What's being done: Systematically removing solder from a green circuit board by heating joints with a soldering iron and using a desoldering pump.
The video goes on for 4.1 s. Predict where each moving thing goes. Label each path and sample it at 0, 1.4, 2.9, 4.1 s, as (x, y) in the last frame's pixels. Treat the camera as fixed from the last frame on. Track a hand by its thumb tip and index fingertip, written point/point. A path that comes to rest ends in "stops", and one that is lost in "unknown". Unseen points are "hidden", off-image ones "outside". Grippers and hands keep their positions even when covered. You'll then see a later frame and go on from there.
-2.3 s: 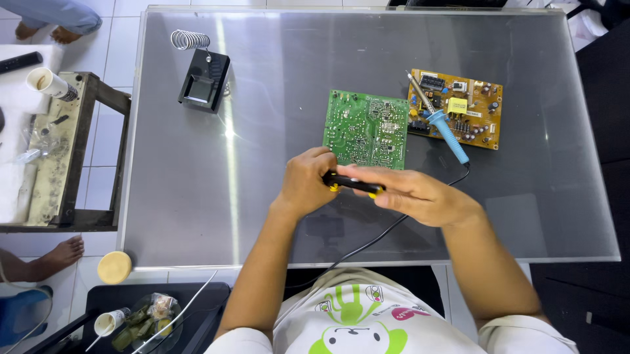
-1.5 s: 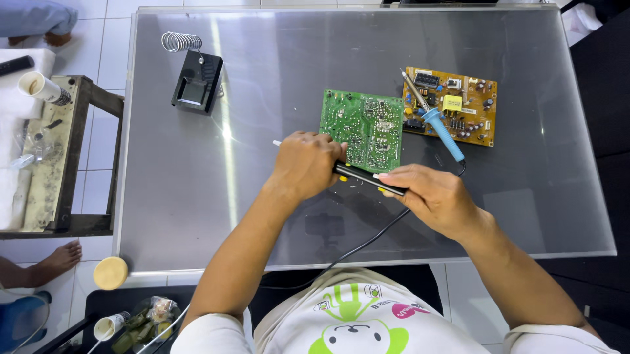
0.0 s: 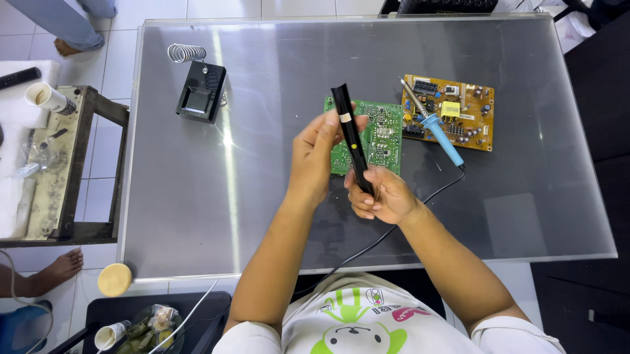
black and yellow desoldering pump: (354, 146) (348, 140) (339, 139) (330, 153)
left hand: (333, 117)/(353, 105) (346, 148)/(348, 114) (320, 119)/(311, 101) (332, 140)/(318, 142)
right hand: (366, 174)/(346, 180) (354, 169)/(344, 175) (343, 156)/(338, 143) (395, 177)/(390, 165)

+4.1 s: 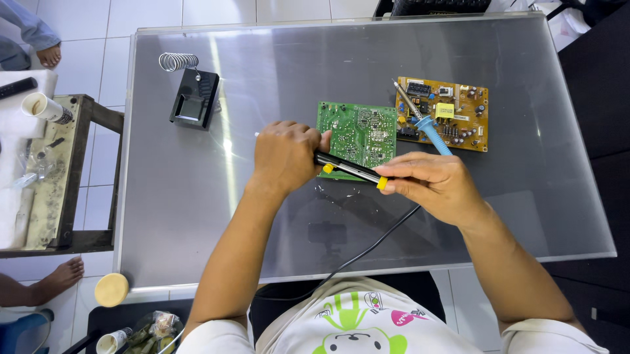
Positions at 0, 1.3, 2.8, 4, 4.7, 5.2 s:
black and yellow desoldering pump: (323, 159) (285, 129) (289, 180) (322, 181) (349, 198) (327, 188)
left hand: (325, 146)/(312, 148) (303, 137)/(300, 115) (240, 165)/(300, 193) (272, 151)/(330, 163) (339, 185)/(368, 160) (291, 163)/(327, 137)
right hand: (388, 183)/(383, 171) (436, 140)/(439, 137) (455, 136)/(438, 137) (343, 212)/(343, 199) (347, 209)/(345, 200) (335, 205)/(338, 195)

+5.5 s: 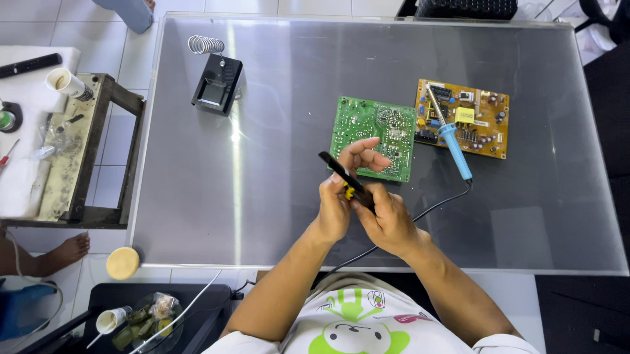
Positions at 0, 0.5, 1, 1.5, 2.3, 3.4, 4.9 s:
black and yellow desoldering pump: (355, 188) (349, 170) (345, 170) (350, 165) (375, 161) (282, 139) (288, 146)
blue-handled soldering iron: (448, 132) (448, 132) (448, 132) (448, 132) (448, 132) (470, 129) (417, 144)
left hand: (338, 171)/(375, 137) (336, 149)/(363, 118) (319, 132)/(340, 94) (344, 144)/(354, 103) (383, 170)/(377, 127) (240, 141)/(281, 119) (280, 133)/(283, 124)
right hand: (356, 202)/(360, 197) (350, 194)/(354, 184) (348, 194)/(351, 183) (352, 190)/(354, 182) (368, 192)/(363, 194) (491, 140)/(475, 142) (441, 136)/(430, 140)

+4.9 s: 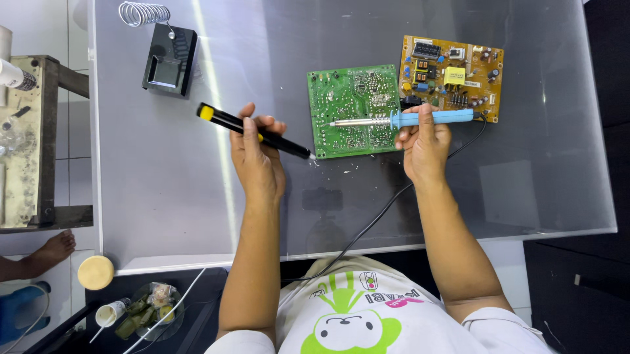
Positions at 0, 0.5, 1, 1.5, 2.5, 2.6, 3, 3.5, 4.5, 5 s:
black and yellow desoldering pump: (259, 134) (257, 129) (262, 130) (263, 129) (259, 127) (261, 126) (280, 122) (219, 132) hidden hidden
blue-handled soldering iron: (402, 119) (394, 121) (392, 125) (390, 126) (377, 127) (377, 129) (400, 125) (455, 117) (422, 110) (421, 103)
left hand: (247, 120)/(249, 108) (262, 120)/(243, 109) (268, 122)/(250, 110) (270, 122)/(251, 109) (264, 121)/(246, 107) (267, 120)/(248, 107) (288, 117)/(272, 100) (148, 163)/(227, 143) unknown
right hand: (428, 107)/(415, 112) (421, 107)/(408, 112) (419, 109)/(407, 116) (412, 113)/(405, 118) (388, 118)/(390, 119) (388, 119)/(390, 120) (421, 117)/(418, 115) (489, 118)/(472, 117) (444, 101)/(432, 105) (448, 94)/(433, 101)

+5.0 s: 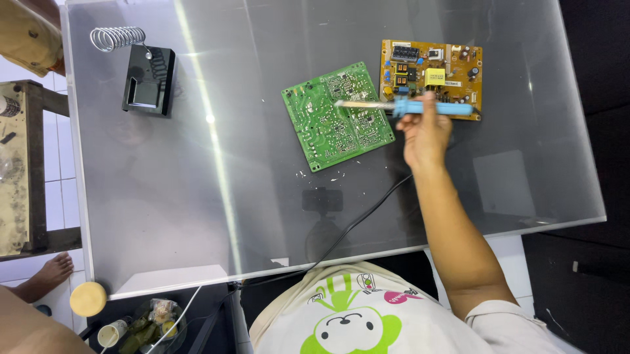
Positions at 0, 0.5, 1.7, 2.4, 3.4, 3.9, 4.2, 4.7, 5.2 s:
blue-handled soldering iron: (403, 106) (389, 109) (402, 127) (419, 117) (378, 112) (376, 111) (377, 112) (386, 107) (386, 108)
right hand: (428, 96)/(414, 103) (416, 96)/(404, 102) (430, 115)/(418, 119) (445, 110)/(431, 112) (405, 94)/(392, 101) (400, 95)/(389, 100) (402, 95)/(390, 100) (413, 90)/(401, 95) (411, 92)/(400, 97)

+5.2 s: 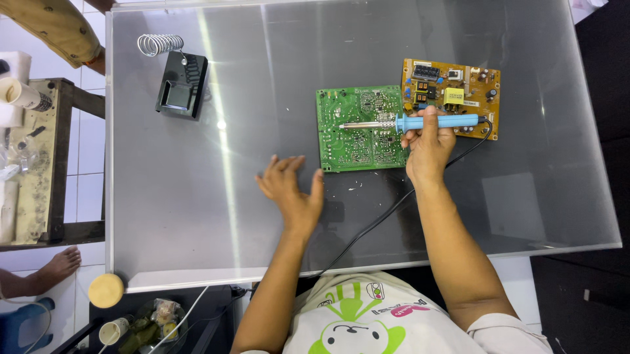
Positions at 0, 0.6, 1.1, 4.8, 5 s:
blue-handled soldering iron: (406, 123) (415, 126) (420, 126) (393, 138) (389, 137)
left hand: (317, 173)/(302, 161) (96, 171)/(73, 169) (114, 177)/(98, 173) unknown
right hand: (431, 109)/(420, 113) (443, 112)/(430, 120) (448, 113)/(435, 121) (418, 129)/(408, 131) (414, 124)/(402, 131)

